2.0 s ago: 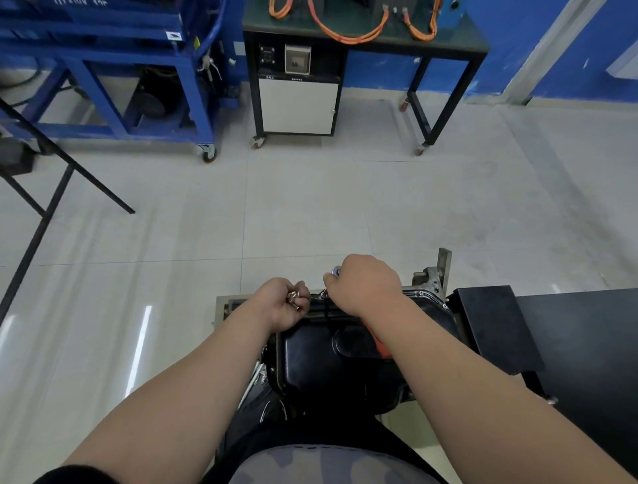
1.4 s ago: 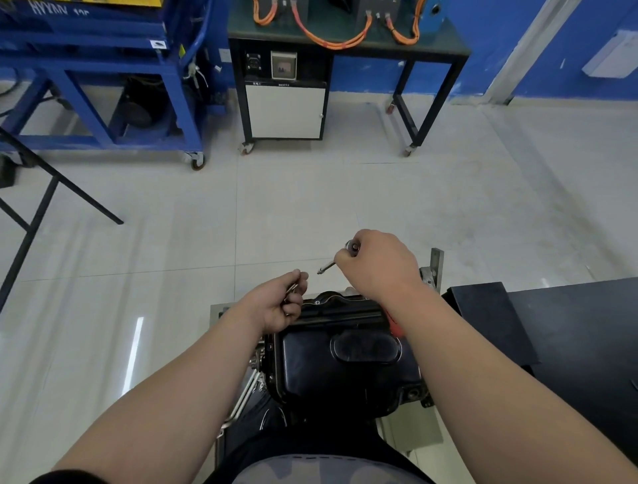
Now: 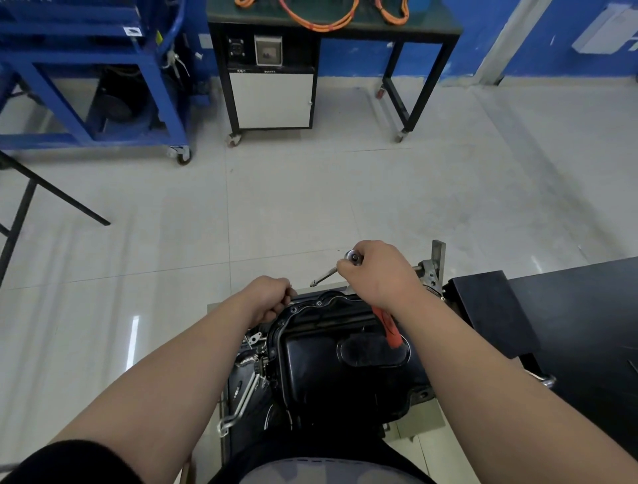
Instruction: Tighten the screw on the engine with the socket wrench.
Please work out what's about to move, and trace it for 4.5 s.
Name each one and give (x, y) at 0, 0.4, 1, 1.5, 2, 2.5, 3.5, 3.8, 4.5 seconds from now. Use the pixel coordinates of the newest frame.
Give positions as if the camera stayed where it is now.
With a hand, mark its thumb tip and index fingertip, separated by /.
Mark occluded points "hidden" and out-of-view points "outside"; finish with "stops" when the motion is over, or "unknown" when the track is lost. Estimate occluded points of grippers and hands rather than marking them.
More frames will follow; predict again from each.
socket wrench with red handle: (366, 283) (370, 292) (377, 295) (379, 289) (375, 281) (345, 277) (330, 292) (318, 291) (309, 288)
left hand: (286, 289)/(295, 297) (295, 296)/(303, 300) (304, 296)/(312, 301) (306, 290)/(312, 298) (292, 303)/(294, 307) (289, 309)/(297, 310) (285, 305)/(287, 312) (280, 303)/(290, 310) (278, 297)/(281, 301)
right hand: (345, 257)/(352, 270) (350, 268)/(357, 279) (357, 272)/(366, 284) (359, 267)/(370, 278) (352, 259)/(362, 270) (329, 275)/(334, 277) (301, 297)/(283, 285) (295, 288)/(292, 278) (284, 282)/(284, 273)

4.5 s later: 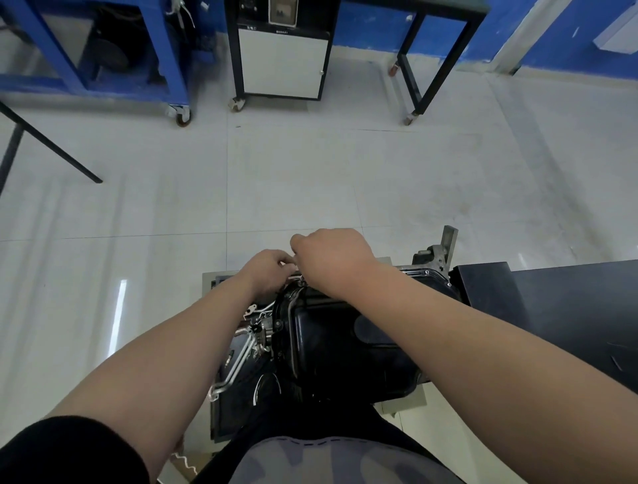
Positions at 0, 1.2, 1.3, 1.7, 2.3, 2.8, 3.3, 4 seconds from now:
socket wrench with red handle: (327, 261) (320, 258) (319, 257) (320, 259) (344, 272) (318, 295) (314, 297) (343, 263)
left hand: (289, 269)/(293, 273) (274, 266)/(275, 262) (277, 260)/(280, 262) (297, 266)/(296, 268) (306, 256)/(295, 268) (300, 259)/(297, 273) (297, 265)/(297, 275) (304, 263)/(302, 274)
right hand: (303, 253)/(302, 244) (296, 255)/(295, 244) (295, 258)/(291, 246) (302, 255)/(294, 243) (307, 254)/(324, 250) (304, 251)/(329, 252) (298, 258)/(321, 258) (306, 253)/(321, 244)

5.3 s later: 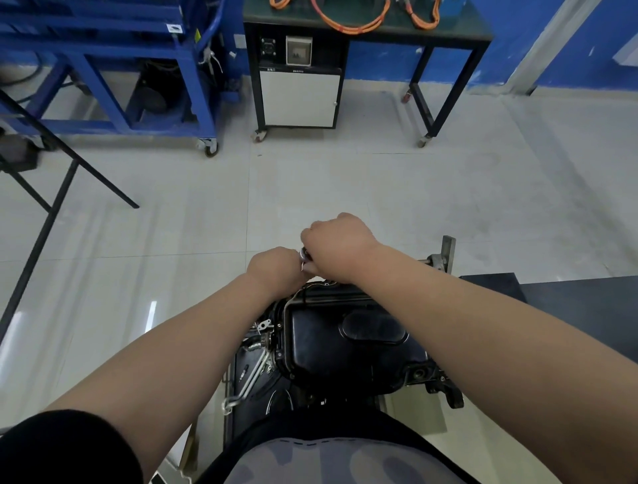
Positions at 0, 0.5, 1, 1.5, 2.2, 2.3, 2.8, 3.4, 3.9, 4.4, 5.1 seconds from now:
socket wrench with red handle: (337, 259) (317, 291) (329, 287) (336, 257) (338, 254) (325, 290) (313, 295) (326, 234) (336, 279) (310, 298) (327, 240)
right hand: (305, 255)/(313, 249) (300, 255)/(326, 254) (303, 252)/(321, 252) (304, 255)/(309, 245) (306, 248)/(317, 247) (302, 253)/(319, 256) (295, 256)/(324, 256) (312, 248)/(307, 240) (298, 256)/(313, 255) (298, 259)/(315, 263) (309, 254)/(306, 243)

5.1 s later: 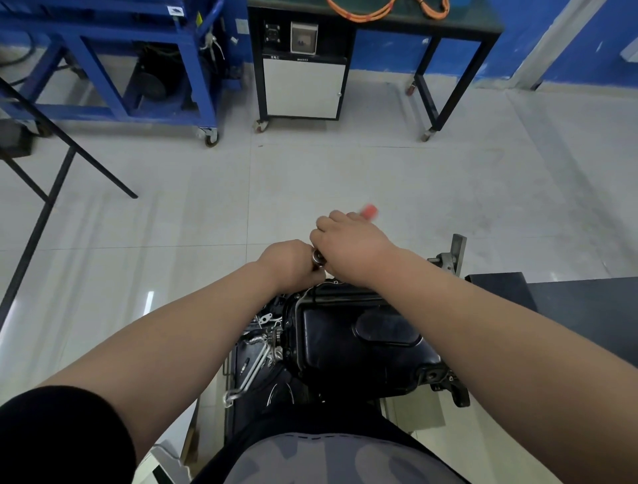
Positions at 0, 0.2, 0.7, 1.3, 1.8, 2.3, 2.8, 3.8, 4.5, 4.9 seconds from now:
socket wrench with red handle: (341, 239) (330, 299) (351, 254) (354, 247) (344, 297) (327, 298) (352, 265) (340, 278) (410, 404) (414, 426)
handful of small metal screws: hidden hidden hidden hidden hidden hidden hidden hidden (294, 402) (309, 382)
left hand: (320, 264)/(305, 270) (313, 267)/(301, 275) (319, 262)/(306, 271) (320, 265)/(305, 271) (316, 266)/(307, 271) (311, 265)/(305, 270) (318, 267)/(306, 273) (296, 292)/(305, 294) (301, 393)/(306, 388) (307, 367)/(312, 391)
right hand: (323, 254)/(320, 241) (312, 263)/(333, 263) (318, 256)/(327, 252) (327, 252)/(331, 250) (321, 262)/(343, 265) (319, 260)/(343, 266) (320, 262)/(333, 258) (317, 269)/(314, 267) (391, 395)/(384, 408) (402, 416)/(393, 428)

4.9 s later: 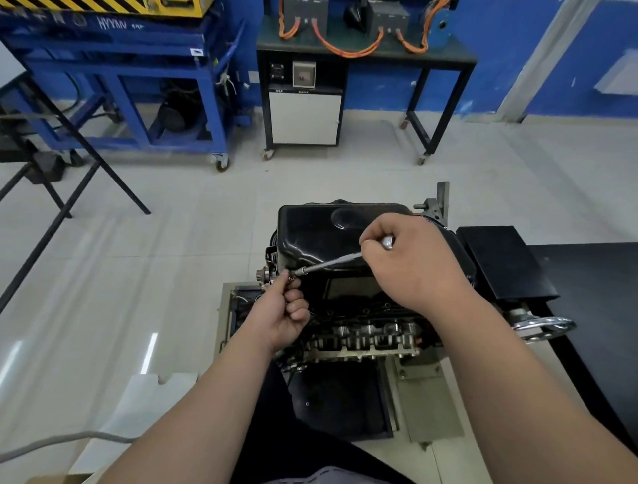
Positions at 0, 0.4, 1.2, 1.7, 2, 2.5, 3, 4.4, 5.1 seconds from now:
socket wrench with red handle: (381, 247) (382, 264) (389, 274) (390, 282) (373, 291) (359, 297) (354, 284) (315, 255) (338, 240)
handful of small metal screws: (290, 279) (297, 289) (299, 298) (300, 301) (303, 314) (303, 309) (303, 305) hidden hidden
left hand: (288, 269)/(293, 285) (296, 275)/(300, 293) (300, 283)/(304, 298) (304, 289)/(304, 305) (307, 301)/(306, 319) (306, 307)/(311, 313) (306, 302)/(304, 309) (305, 278)/(295, 295) (312, 264)/(293, 284)
right hand: (369, 242)/(360, 249) (368, 258)/(362, 266) (375, 266)/(368, 275) (375, 276)/(370, 283) (352, 288)/(347, 283) (335, 291)/(333, 286) (325, 281)/(320, 273) (300, 254)/(289, 250) (310, 257)/(315, 246)

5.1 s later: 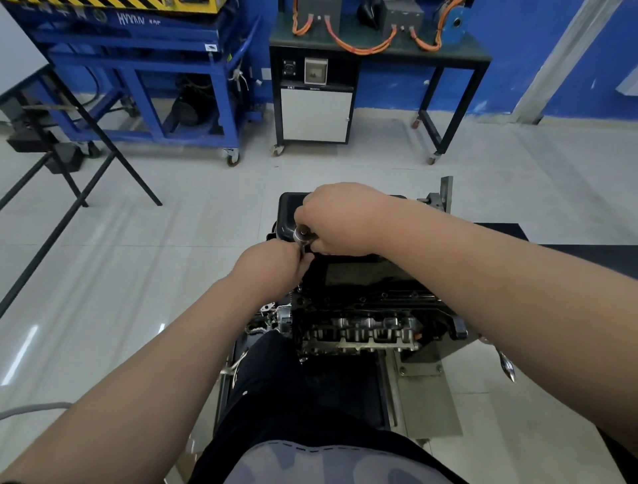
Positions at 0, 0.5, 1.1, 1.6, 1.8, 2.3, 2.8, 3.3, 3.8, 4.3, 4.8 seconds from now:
socket wrench with red handle: (334, 225) (334, 221) (324, 277) (336, 276) (336, 220) (347, 252) (315, 276) (338, 264) (333, 232) (323, 214) (318, 214)
left hand: (309, 248)/(289, 265) (310, 245)/(290, 257) (301, 243)/(294, 262) (293, 248)/(290, 261) (314, 244)/(291, 254) (309, 240)/(288, 258) (294, 241)/(283, 258) (298, 245)/(283, 261) stops
right hand: (305, 238)/(311, 229) (303, 232)/(313, 226) (298, 239)/(334, 234) (297, 242)/(330, 236) (307, 235)/(309, 225) (296, 234)/(322, 229) (289, 236)/(321, 228) (293, 240)/(320, 233) (295, 240)/(314, 231) (302, 234)/(299, 225) (300, 227)/(297, 223)

